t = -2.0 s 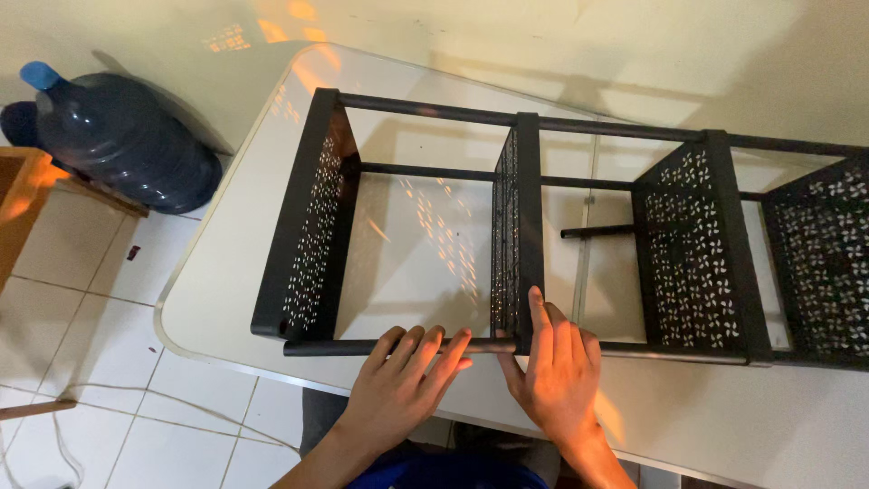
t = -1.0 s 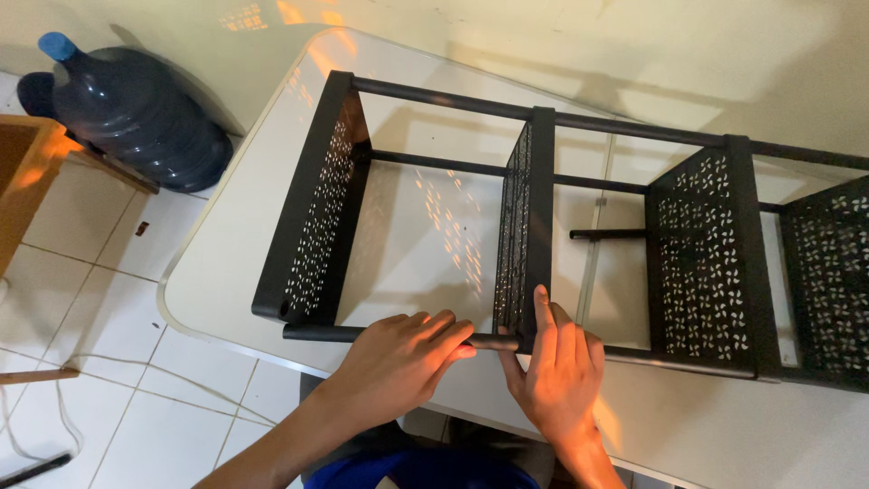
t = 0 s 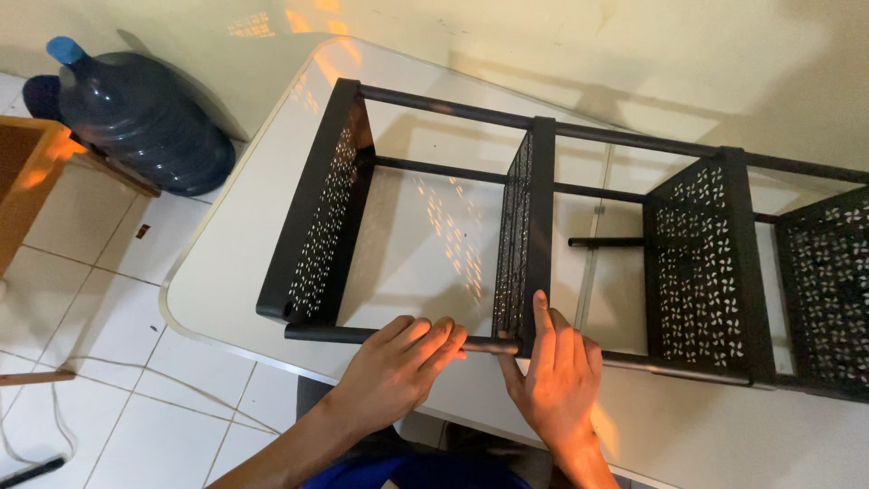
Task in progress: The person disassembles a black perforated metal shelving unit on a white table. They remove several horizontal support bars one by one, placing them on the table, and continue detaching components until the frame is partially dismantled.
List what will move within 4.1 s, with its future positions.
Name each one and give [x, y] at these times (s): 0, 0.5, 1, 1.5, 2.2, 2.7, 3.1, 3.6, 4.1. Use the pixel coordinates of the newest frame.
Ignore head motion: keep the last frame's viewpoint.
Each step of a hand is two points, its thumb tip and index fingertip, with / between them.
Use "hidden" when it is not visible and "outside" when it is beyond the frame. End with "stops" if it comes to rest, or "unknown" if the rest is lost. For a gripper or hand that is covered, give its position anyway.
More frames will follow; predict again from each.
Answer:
left hand: [454, 363]/[460, 330] [428, 360]/[444, 330] [426, 354]/[444, 326] [435, 358]/[445, 321] [443, 340]/[431, 329] [448, 351]/[426, 344] [432, 352]/[423, 321] [434, 355]/[431, 322] [437, 361]/[431, 328]

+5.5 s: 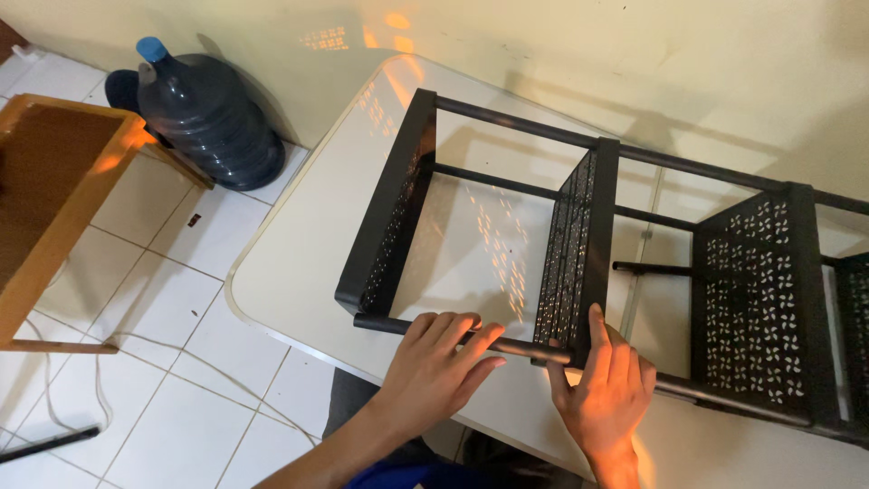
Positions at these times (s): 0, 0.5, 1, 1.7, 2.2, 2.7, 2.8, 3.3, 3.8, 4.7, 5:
left hand: [497, 363]/[495, 327] [474, 355]/[490, 330] [479, 356]/[492, 329] [471, 347]/[500, 321] [491, 350]/[494, 324] [473, 346]/[497, 321] [488, 350]/[496, 325] [495, 355]/[498, 318] [478, 344]/[489, 320] [452, 349]/[481, 317] [465, 341]/[483, 317]

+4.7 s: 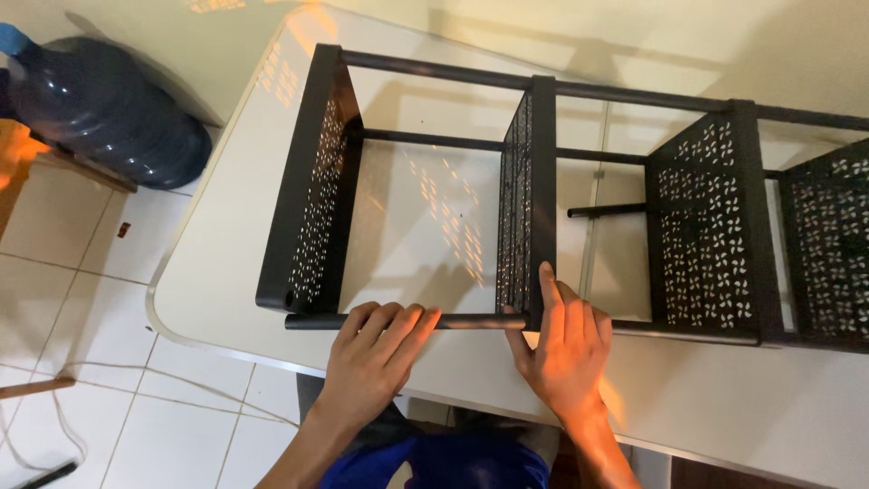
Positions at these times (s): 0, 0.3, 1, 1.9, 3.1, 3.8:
left hand: [407, 343]/[430, 305] [418, 333]/[432, 305] [411, 335]/[431, 306] [420, 337]/[432, 306] [444, 334]/[439, 301] [436, 335]/[436, 302]

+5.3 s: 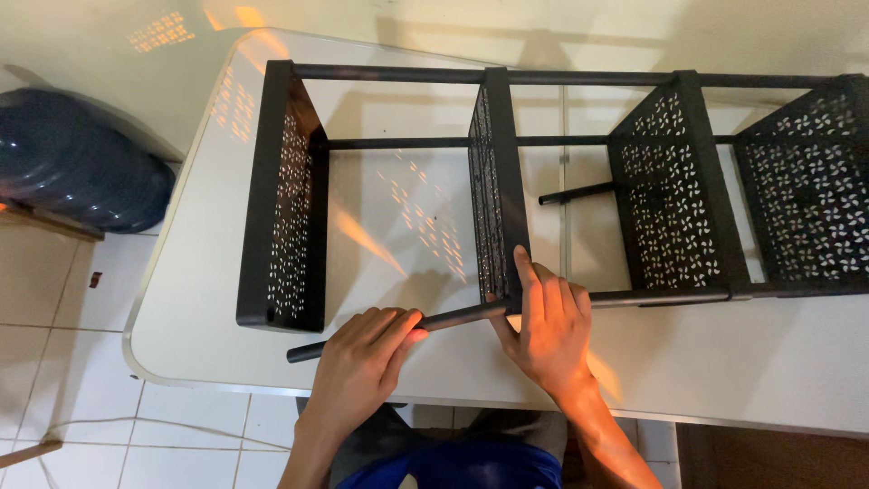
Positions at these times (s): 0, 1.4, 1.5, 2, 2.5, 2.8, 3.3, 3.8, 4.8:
black metal support rod: [396, 331] [412, 333] [405, 332] [419, 311] [385, 355] [369, 360] [359, 368] [383, 369] [348, 349]
left hand: [418, 339]/[413, 317] [408, 339]/[419, 329] [403, 334]/[415, 318] [417, 298]/[415, 272] [352, 292]/[351, 270] [299, 302]/[297, 281] [215, 365]/[217, 337] [275, 414]/[268, 389] [397, 426]/[399, 418]
right hand: [490, 297]/[524, 250] [482, 335]/[505, 283] [470, 361]/[487, 322] [427, 398]/[432, 374] [427, 438]/[427, 411] [445, 426]/[442, 400] [509, 369]/[506, 341] [529, 317]/[523, 288] [294, 246]/[280, 212]

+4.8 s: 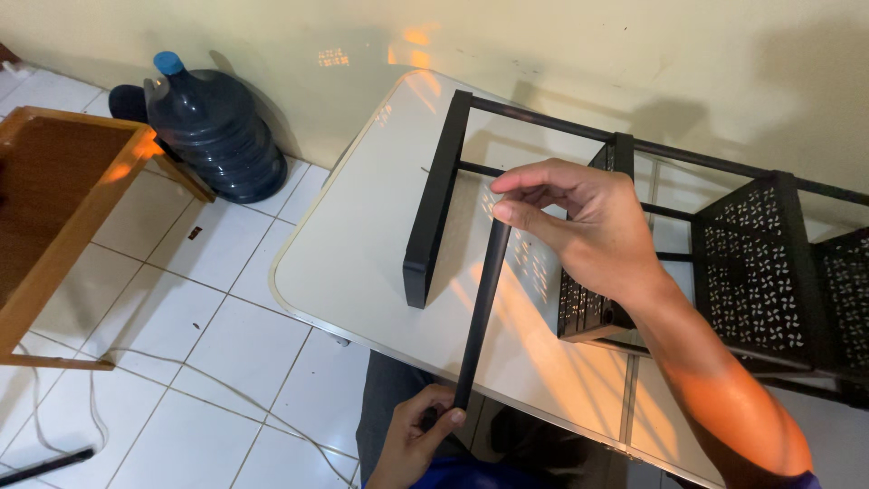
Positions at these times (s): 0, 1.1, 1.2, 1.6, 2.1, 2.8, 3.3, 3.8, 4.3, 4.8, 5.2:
black metal support rod: [483, 307] [405, 262] [406, 269] [420, 281] [418, 283] [428, 254] stops
black metal support rod: [673, 257] [673, 257] hidden hidden hidden hidden hidden [711, 246] [659, 301] [656, 295] [651, 276]
left hand: [462, 411]/[461, 408] [396, 362]/[392, 350] [398, 357]/[389, 344] [420, 363]/[402, 345] [421, 357]/[404, 349] [433, 342]/[409, 324] [591, 305]/[585, 268] [660, 291]/[648, 282] [592, 321]/[592, 320] [595, 316]/[596, 318] [575, 286]/[570, 283]
right hand: [502, 212]/[497, 190] [407, 188]/[404, 170] [408, 208]/[407, 188] [422, 254]/[439, 237] [419, 245]/[435, 237] [467, 200]/[463, 167] [652, 247]/[649, 217] [688, 318]/[685, 296] [706, 362]/[708, 341] [706, 359]/[705, 332] [715, 349]/[713, 324]

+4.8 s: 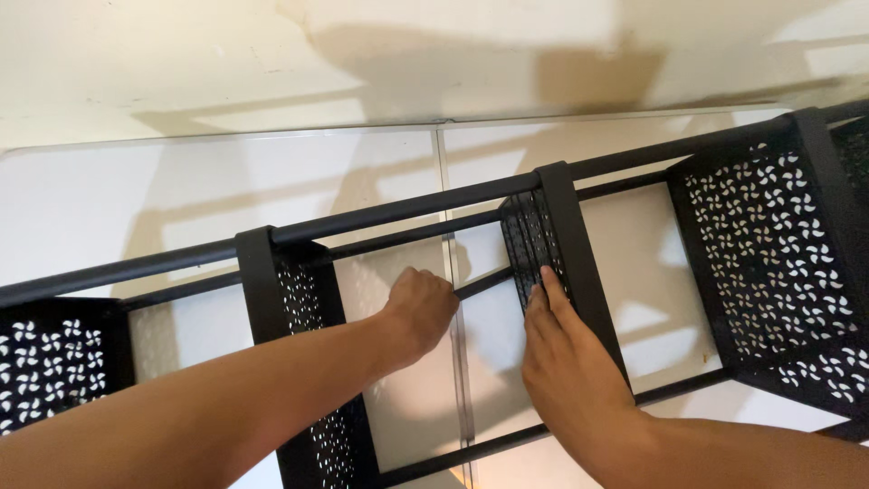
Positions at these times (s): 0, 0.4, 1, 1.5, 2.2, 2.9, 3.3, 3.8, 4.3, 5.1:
black metal support rod: [478, 285] [449, 284] [402, 310] outside outside outside outside outside outside outside
left hand: [424, 321]/[429, 319] [369, 318]/[366, 310] [282, 360]/[290, 346] outside outside outside outside outside outside [111, 462]/[85, 460]
right hand: [549, 377]/[546, 323] [553, 373]/[550, 320] [495, 332]/[499, 276] [417, 425]/[396, 365] outside outside outside outside outside outside

